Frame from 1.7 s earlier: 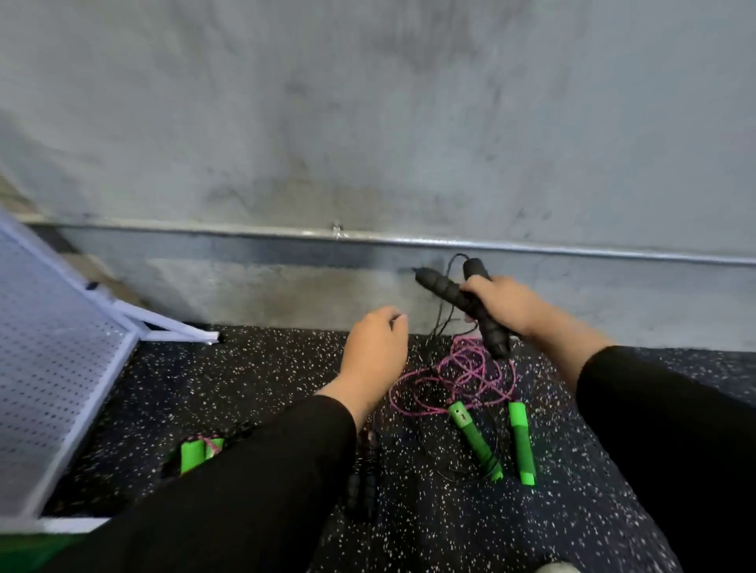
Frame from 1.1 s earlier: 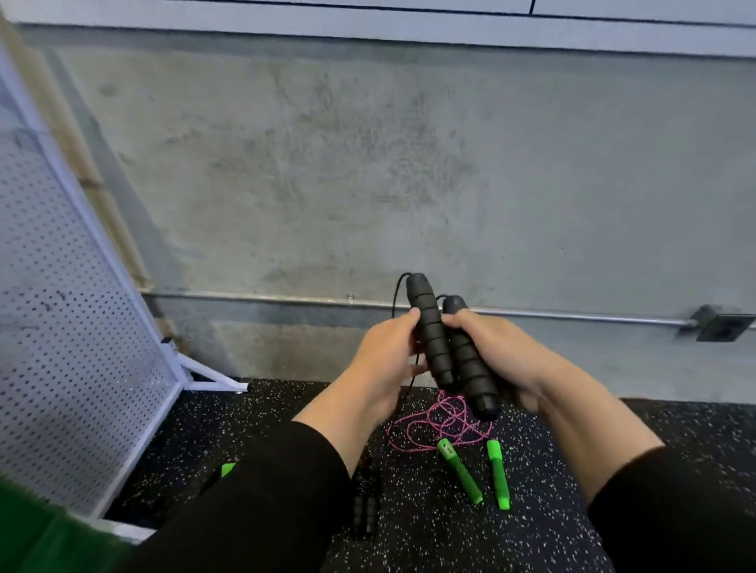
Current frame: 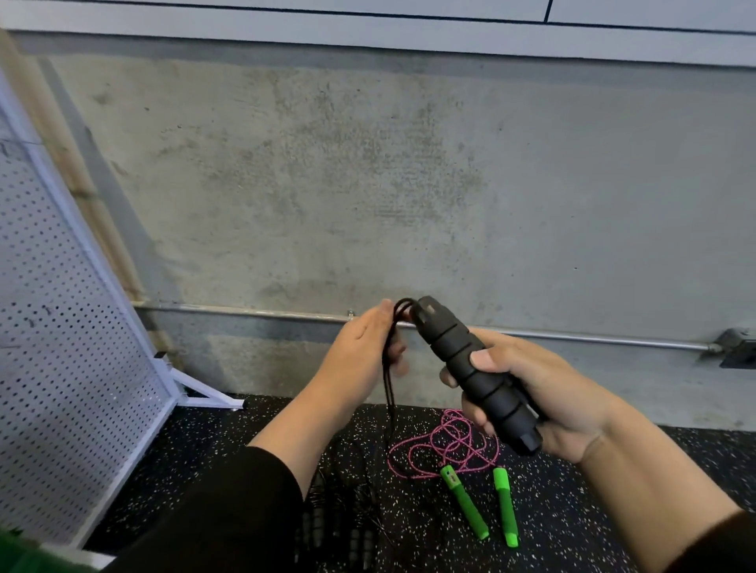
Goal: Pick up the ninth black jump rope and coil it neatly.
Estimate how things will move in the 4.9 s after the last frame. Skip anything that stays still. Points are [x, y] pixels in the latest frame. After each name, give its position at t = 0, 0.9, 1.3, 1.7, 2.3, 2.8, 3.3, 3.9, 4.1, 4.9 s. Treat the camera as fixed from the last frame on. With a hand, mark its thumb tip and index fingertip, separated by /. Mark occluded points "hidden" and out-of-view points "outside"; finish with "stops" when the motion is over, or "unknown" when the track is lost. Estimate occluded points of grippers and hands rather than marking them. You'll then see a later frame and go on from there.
black jump rope: [470, 369] [453, 345] [418, 347] [433, 360] [442, 349] [424, 340] [457, 357] [456, 349] [451, 333] [456, 358]
left hand: [391, 297]/[418, 326] [414, 355]/[417, 371] [414, 313]/[413, 357] [418, 318]/[411, 346] [425, 315]/[433, 356] [410, 317]/[408, 342] [425, 332]/[423, 347] [425, 329]/[429, 361] [423, 324]/[433, 367] [435, 335]/[424, 352]
right hand: [473, 374]/[434, 349] [442, 351]/[434, 313] [419, 369]/[405, 305] [412, 354]/[418, 335] [434, 357]/[442, 318] [415, 369]/[420, 314] [453, 316]/[428, 347] [442, 332]/[436, 325] [438, 343]/[439, 314] [459, 331]/[437, 359]

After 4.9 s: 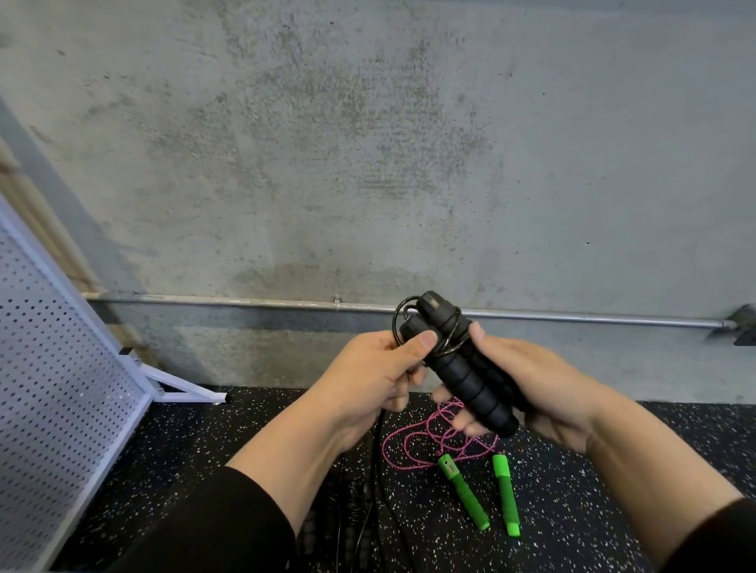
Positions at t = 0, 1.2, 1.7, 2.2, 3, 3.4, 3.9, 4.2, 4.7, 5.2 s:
black jump rope: [462, 365] [423, 350] [443, 336] [423, 333] [423, 323] [429, 337] [428, 324] [416, 328] [416, 330] [424, 369]
left hand: [435, 336]/[422, 358] [413, 321]/[413, 351] [413, 312]/[412, 342] [404, 302]/[417, 347] [414, 312]/[411, 340] [414, 315]/[407, 350] [410, 304]/[427, 348] [409, 307]/[412, 338] [415, 320]/[411, 346] [418, 371]/[408, 391]
right hand: [467, 333]/[438, 363] [416, 389]/[411, 324] [453, 364]/[434, 346] [436, 363]/[422, 317] [425, 356]/[445, 299] [467, 317]/[419, 345] [450, 332]/[437, 317] [423, 348]/[427, 312] [424, 362]/[436, 327] [479, 362]/[419, 394]

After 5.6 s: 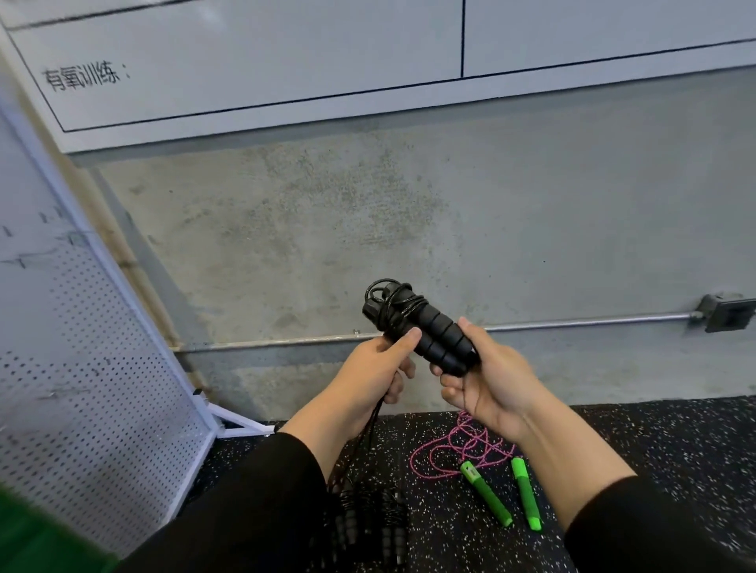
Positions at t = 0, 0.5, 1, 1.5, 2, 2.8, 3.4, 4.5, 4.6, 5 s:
black jump rope: [421, 327] [436, 303] [417, 320] [422, 317] [425, 305] [424, 298] [416, 319] [383, 329] [390, 326] [421, 307]
left hand: [418, 330]/[416, 351] [429, 314]/[439, 333] [427, 312]/[426, 331] [425, 316]/[421, 340] [416, 307]/[426, 331] [411, 303]/[420, 336] [419, 320]/[414, 338] [347, 333]/[357, 329] [354, 334]/[364, 334] [403, 313]/[405, 323]
right hand: [453, 321]/[424, 340] [462, 309]/[449, 310] [436, 311]/[432, 319] [448, 312]/[430, 328] [453, 304]/[443, 311] [438, 319]/[444, 313] [414, 353]/[422, 314] [370, 347]/[382, 315] [378, 342]/[389, 311] [411, 329]/[426, 291]

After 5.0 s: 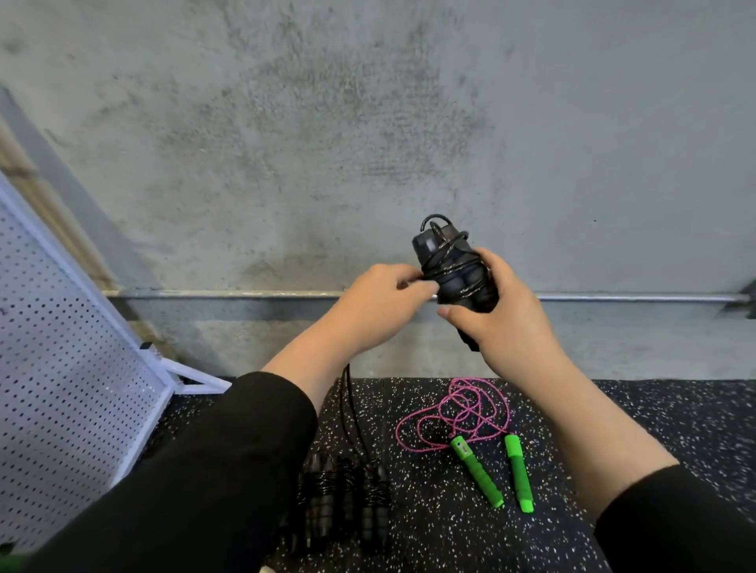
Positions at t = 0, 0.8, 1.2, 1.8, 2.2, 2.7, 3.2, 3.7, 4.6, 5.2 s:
black jump rope: [456, 276] [511, 290] [483, 290] [449, 282] [452, 264] [442, 283] [452, 262] [433, 280] [453, 290] [469, 274]
left hand: [428, 283]/[430, 297] [490, 280]/[485, 314] [473, 270]/[479, 306] [445, 264]/[442, 296] [440, 264]/[449, 300] [445, 274]/[436, 301] [450, 269]/[455, 303] [446, 275]/[444, 304] [460, 288]/[446, 308] [443, 271]/[454, 317]
right hand: [439, 307]/[463, 253] [545, 288]/[512, 299] [486, 314]/[505, 265] [495, 267]/[445, 292] [475, 294]/[477, 267] [495, 259]/[454, 289] [489, 273]/[471, 275] [445, 310]/[465, 257] [486, 265]/[466, 296] [473, 281]/[469, 274]

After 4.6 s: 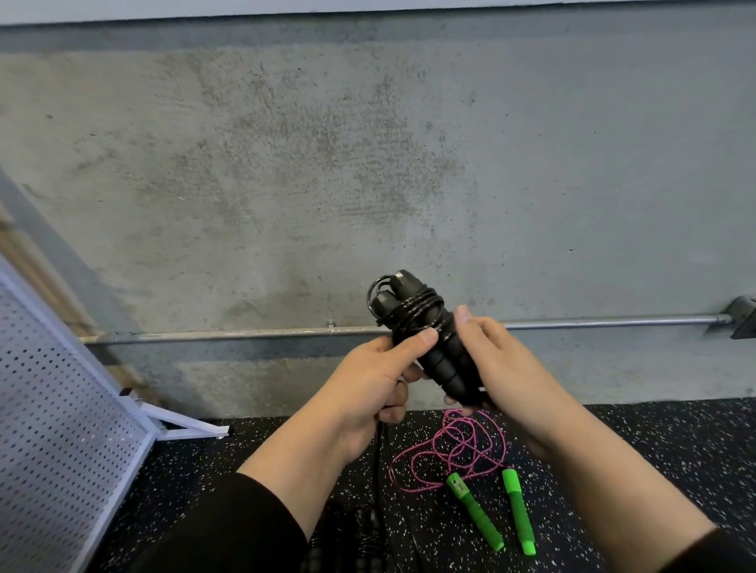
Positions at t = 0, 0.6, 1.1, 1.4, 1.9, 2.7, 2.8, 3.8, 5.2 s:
black jump rope: [428, 333] [444, 315] [418, 335] [415, 326] [430, 334] [453, 320] [452, 326] [447, 332] [431, 337]
left hand: [435, 332]/[423, 351] [417, 315]/[433, 359] [421, 326]/[413, 354] [423, 321]/[425, 349] [436, 351]/[426, 353] [411, 329]/[415, 366] [411, 318]/[409, 359] [413, 320]/[417, 303] [399, 327]/[390, 309]
right hand: [457, 310]/[443, 338] [448, 323]/[445, 315] [431, 339]/[440, 301] [414, 359]/[443, 290] [438, 340]/[429, 332] [446, 318]/[457, 301] [445, 317]/[449, 312] [447, 307]/[438, 321] [422, 328]/[426, 328]

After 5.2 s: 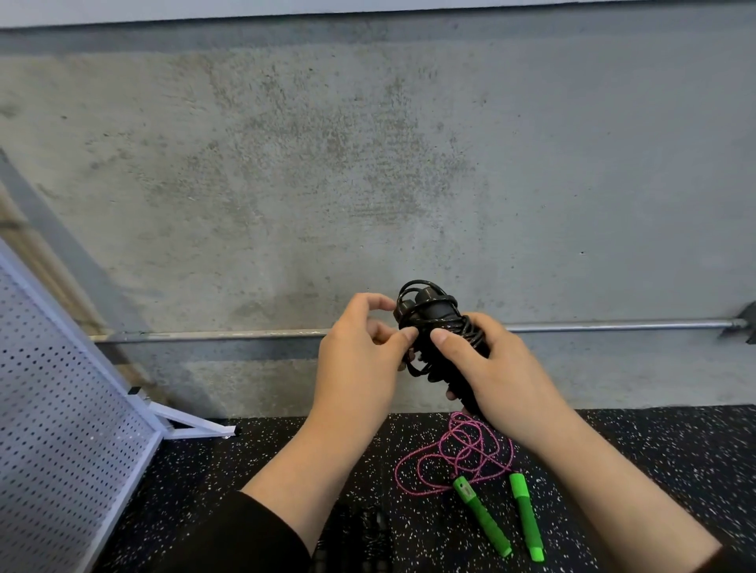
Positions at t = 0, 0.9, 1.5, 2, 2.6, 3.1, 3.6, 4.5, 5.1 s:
black jump rope: [443, 339] [434, 341] [437, 340] [438, 346] [433, 354] [449, 342] [446, 337] [437, 332] [415, 343]
left hand: [410, 329]/[401, 311] [414, 335]/[409, 327] [414, 337]/[416, 323] [406, 326]/[411, 326] [407, 334]/[408, 349] [419, 327]/[408, 317] [422, 331]/[420, 323] [415, 321]/[421, 321] [395, 338]/[411, 343]
right hand: [433, 330]/[437, 330] [426, 335]/[429, 328] [430, 330]/[433, 330] [430, 329]/[429, 333] [425, 336]/[427, 340] [443, 318]/[443, 332] [440, 317]/[441, 330] [425, 329]/[437, 325] [400, 361]/[421, 330]

